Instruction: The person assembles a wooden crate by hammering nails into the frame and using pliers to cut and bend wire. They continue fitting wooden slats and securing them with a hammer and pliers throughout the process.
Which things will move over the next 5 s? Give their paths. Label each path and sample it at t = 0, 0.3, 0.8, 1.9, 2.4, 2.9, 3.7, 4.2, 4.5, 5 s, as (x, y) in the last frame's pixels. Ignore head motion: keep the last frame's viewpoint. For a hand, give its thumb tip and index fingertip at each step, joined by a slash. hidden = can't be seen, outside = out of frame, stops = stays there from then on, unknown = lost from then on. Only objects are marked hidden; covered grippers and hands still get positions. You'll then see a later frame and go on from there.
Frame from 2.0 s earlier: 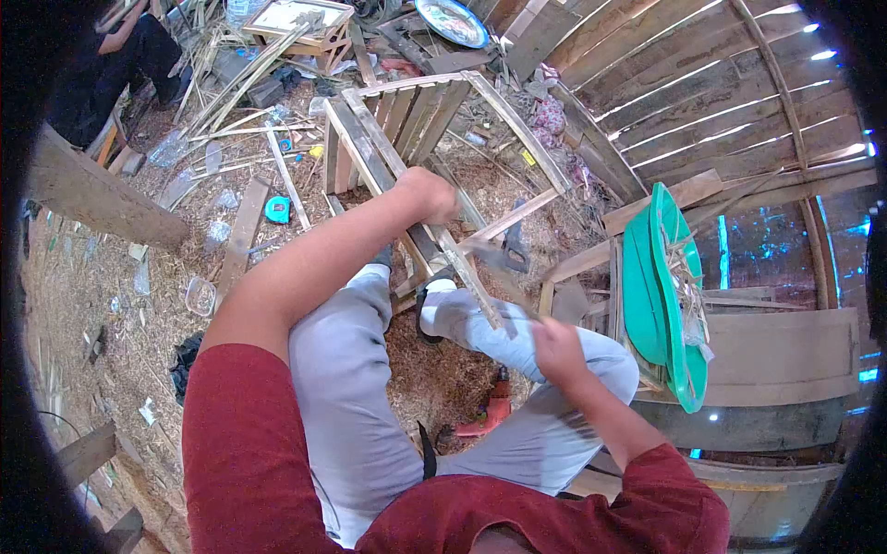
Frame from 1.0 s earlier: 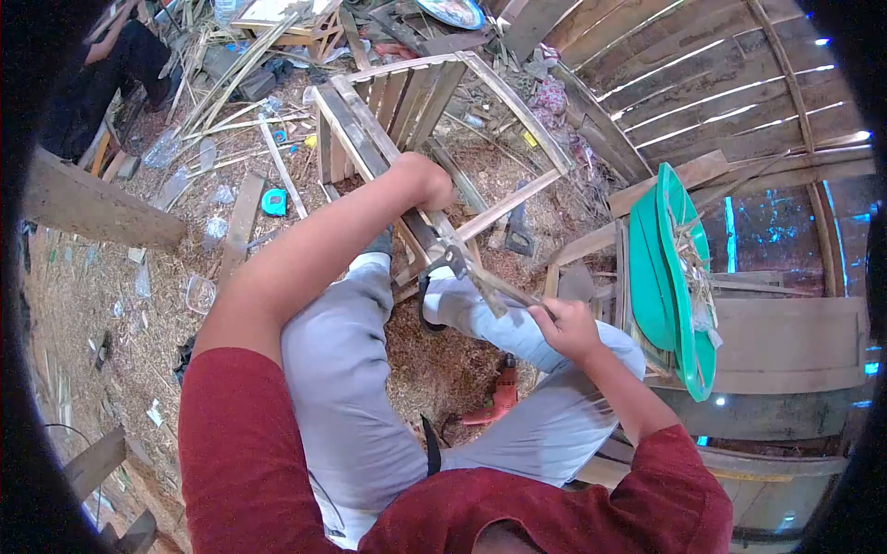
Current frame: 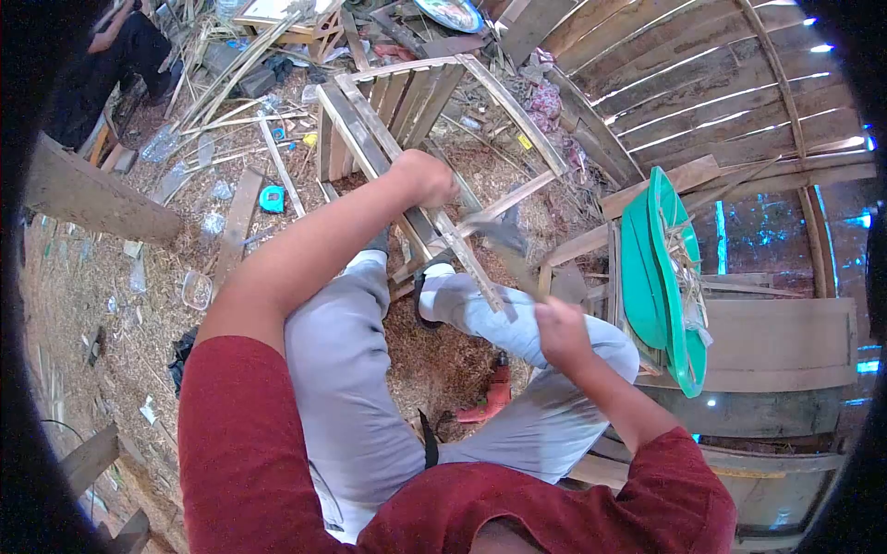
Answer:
hammer with wooden handle: (516, 263) (557, 236) (516, 250) (485, 317) (492, 264) (490, 278) (511, 244) (540, 216) (509, 232) (495, 257)
left hand: (455, 188)/(430, 190) (451, 190)/(431, 190) (449, 184)/(429, 187) (450, 189)/(430, 191) (451, 187)/(429, 191) (450, 190)/(429, 191) (450, 175)/(432, 180) (446, 182)/(432, 185) (440, 189)/(438, 187) (432, 191)/(430, 191)
right hand: (531, 300)/(538, 323) (547, 300)/(545, 319) (542, 298)/(546, 320) (519, 332)/(541, 324) (522, 307)/(546, 312) (519, 310)/(542, 315) (540, 292)/(541, 323) (556, 295)/(549, 313) (549, 294)/(557, 318) (537, 304)/(544, 322)

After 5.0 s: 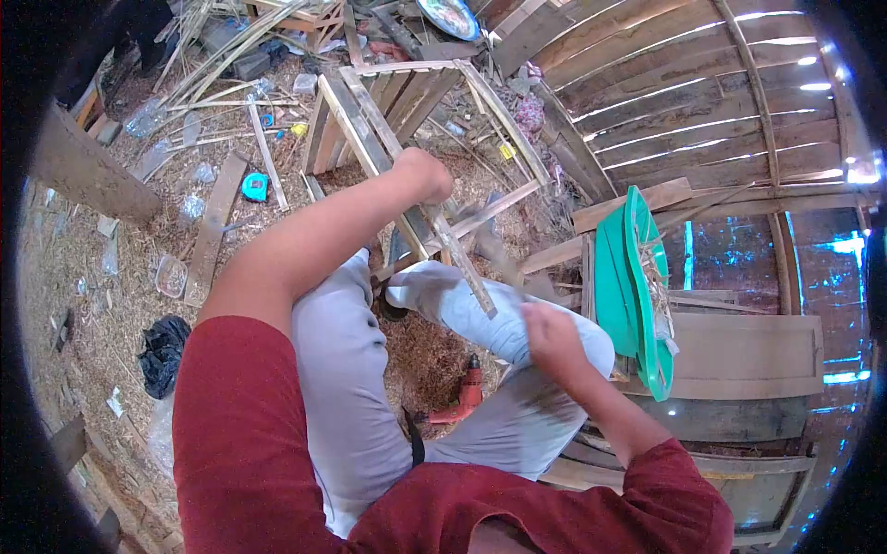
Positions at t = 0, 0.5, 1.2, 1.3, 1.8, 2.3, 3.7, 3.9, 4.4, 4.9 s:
hammer with wooden handle: (499, 259) (527, 229) (570, 218) (490, 267) (535, 237) (428, 319) (252, 284) (252, 284) (252, 284) hidden
pliers with green and yellow handles: hidden hidden hidden hidden hidden hidden (307, 314) (311, 327) (411, 343) (593, 286)
slatted wooden crate frame: (421, 144) (422, 142) (421, 144) (420, 143) (420, 142) (420, 162) stops
left hand: (429, 192)/(425, 192) (429, 192)/(429, 190) (429, 197)/(428, 192) (432, 191)/(426, 192) (434, 188)/(430, 188) (373, 161)/(363, 158) (210, 383)/(198, 362) (221, 375)/(210, 343) (345, 497)/(339, 450) (477, 304)/(463, 266)
right hand: (528, 306)/(532, 323) (544, 298)/(540, 318) (557, 294)/(547, 312) (517, 308)/(523, 320) (542, 299)/(538, 323) (465, 394)/(458, 393) (309, 331)/(317, 324) (313, 331)/(323, 327) (442, 378)/(429, 363) (601, 332)/(586, 299)

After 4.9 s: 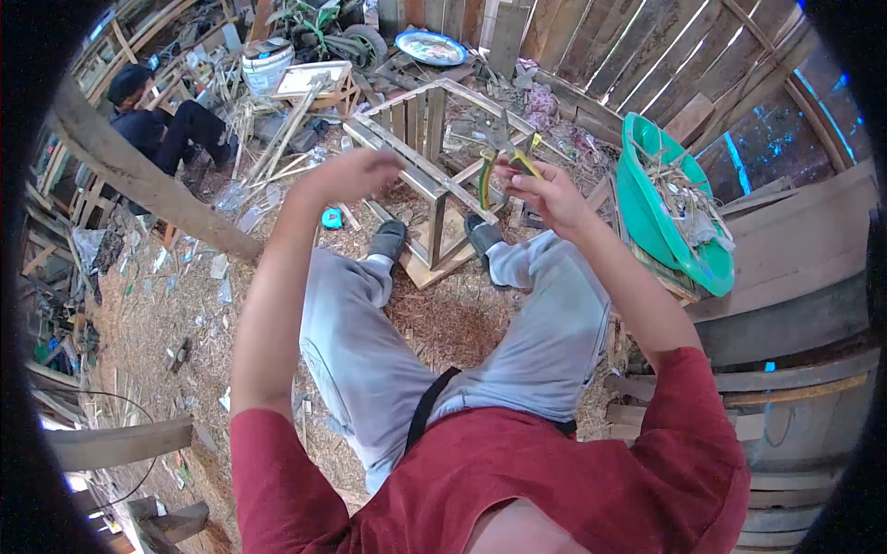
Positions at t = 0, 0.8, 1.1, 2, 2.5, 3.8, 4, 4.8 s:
pliers with green and yellow handles: (502, 155) (464, 179) (462, 183) (463, 180) (462, 180) (460, 186) (462, 190) (458, 215)
left hand: (395, 173)/(397, 166) (422, 139)/(417, 145) (421, 144)/(416, 149) (418, 147)/(413, 150) (435, 140)/(418, 157) (434, 143)/(417, 157) (431, 144)/(418, 155) (400, 121)/(409, 134)
right hand: (515, 179)/(501, 166) (487, 170)/(476, 183) (483, 173)/(474, 187) (469, 164)/(467, 190) (472, 174)/(474, 192) (463, 190)/(478, 189) (471, 196)/(479, 191) (483, 225)/(480, 215)

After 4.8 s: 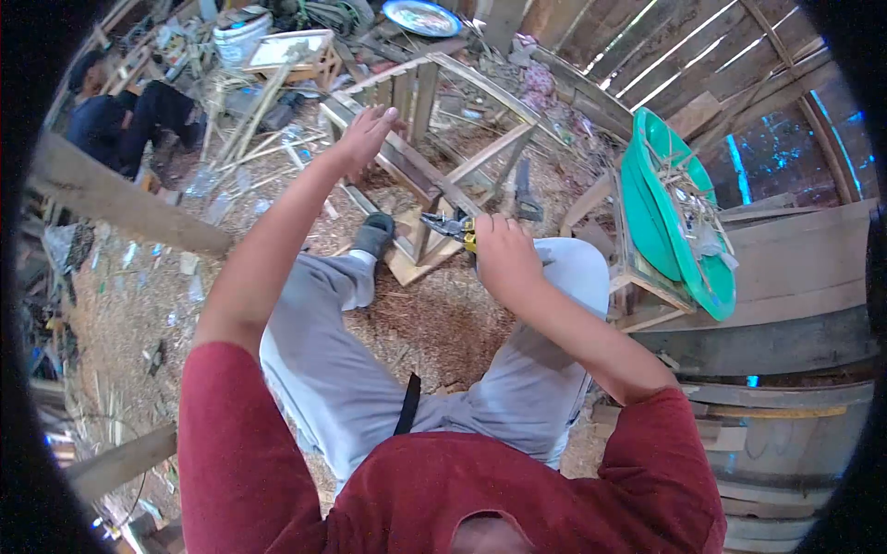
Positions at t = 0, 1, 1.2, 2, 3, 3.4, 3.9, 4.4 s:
pliers with green and yellow handles: (459, 230) (382, 263) (334, 279) (284, 312) (301, 333) stops
small metal nail: hidden hidden hidden hidden hidden (255, 285) (237, 287) (208, 257)
left hand: (390, 109)/(399, 123) (163, 294)/(203, 282) (113, 310)/(147, 289) (114, 319)/(139, 299) (126, 298)/(150, 284) (124, 294)/(148, 286) (126, 279)/(151, 269) (196, 263)/(200, 264)
right hand: (488, 244)/(485, 233) (377, 286)/(379, 281) (330, 299)/(338, 294) (274, 322)/(282, 312) (259, 307)/(259, 304) (256, 290)/(257, 285) (236, 286)/(237, 284) (216, 250)/(216, 251)

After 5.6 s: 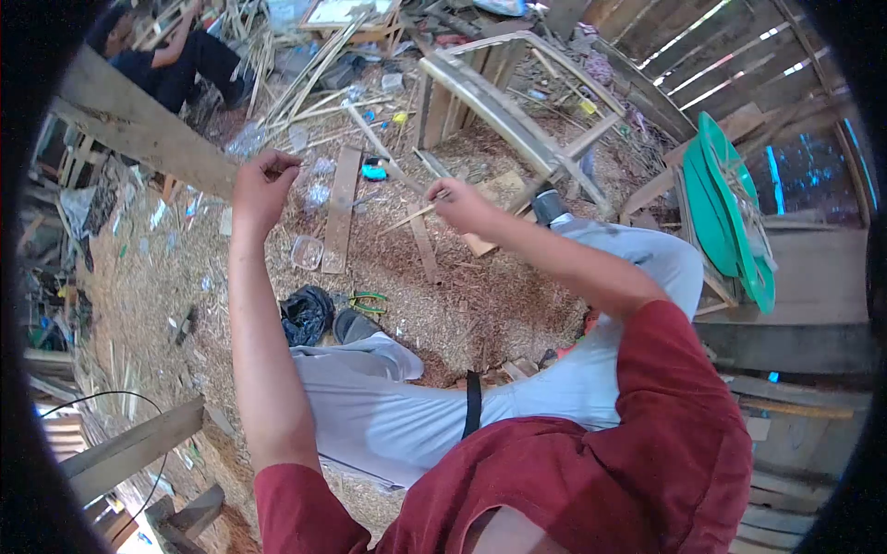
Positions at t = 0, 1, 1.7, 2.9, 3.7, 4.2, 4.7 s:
hammer with wooden handle: (403, 179) (579, 119) (567, 127) (568, 131) (593, 172) stops
small metal nail: (295, 165) (566, 118) (569, 141) (569, 149) stops
left hand: (295, 168)/(296, 162) (566, 123)/(566, 115) (566, 139)/(570, 133) (567, 150)/(570, 143) (565, 149)/(562, 120) stops
right hand: (436, 209)/(431, 203) (578, 162)/(595, 153) (568, 162)/(573, 151) (569, 161)/(576, 160) (627, 213)/(619, 217) (634, 212)/(630, 206) (631, 213)/(628, 211)

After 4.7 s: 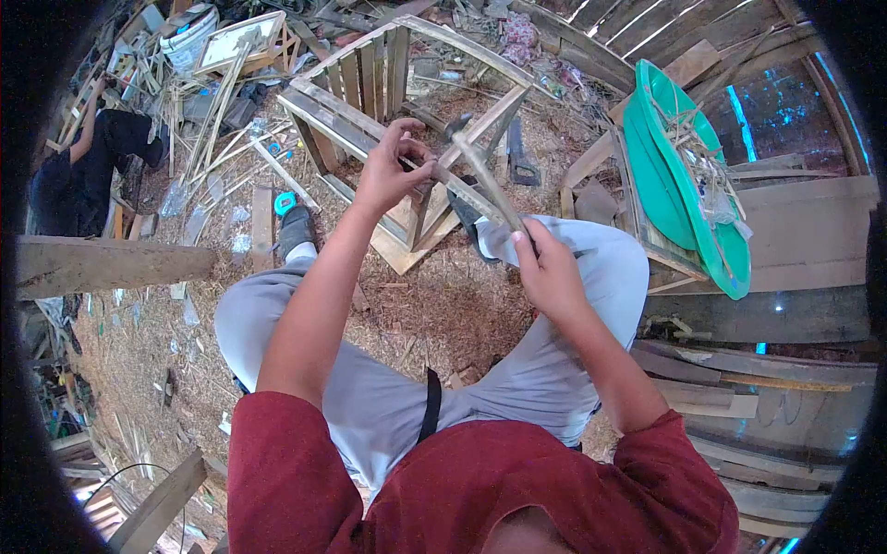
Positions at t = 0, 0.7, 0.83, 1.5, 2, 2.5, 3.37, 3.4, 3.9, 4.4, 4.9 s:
hammer with wooden handle: (485, 177) (493, 151) (489, 151) (489, 151) (490, 149) (490, 151) (491, 154) (491, 153) (504, 170) (491, 156) (484, 174)
left hand: (431, 165)/(421, 127) (404, 129)/(407, 112) (410, 118)/(409, 109) (428, 130)/(402, 143) (429, 129)/(404, 140) (430, 129)/(403, 141) (435, 141)/(419, 146) (433, 144)/(416, 149) (427, 119)/(412, 126) (422, 131)/(412, 142) (424, 129)/(413, 139)
right hand: (517, 236)/(519, 229) (479, 205)/(507, 198) (477, 206)/(505, 200) (476, 208)/(500, 203) (479, 206)/(501, 201) (476, 207)/(499, 203) (477, 203)/(500, 201) (478, 203)/(501, 201) (537, 228)/(525, 252) (520, 220)/(517, 256) (516, 227)/(515, 259)

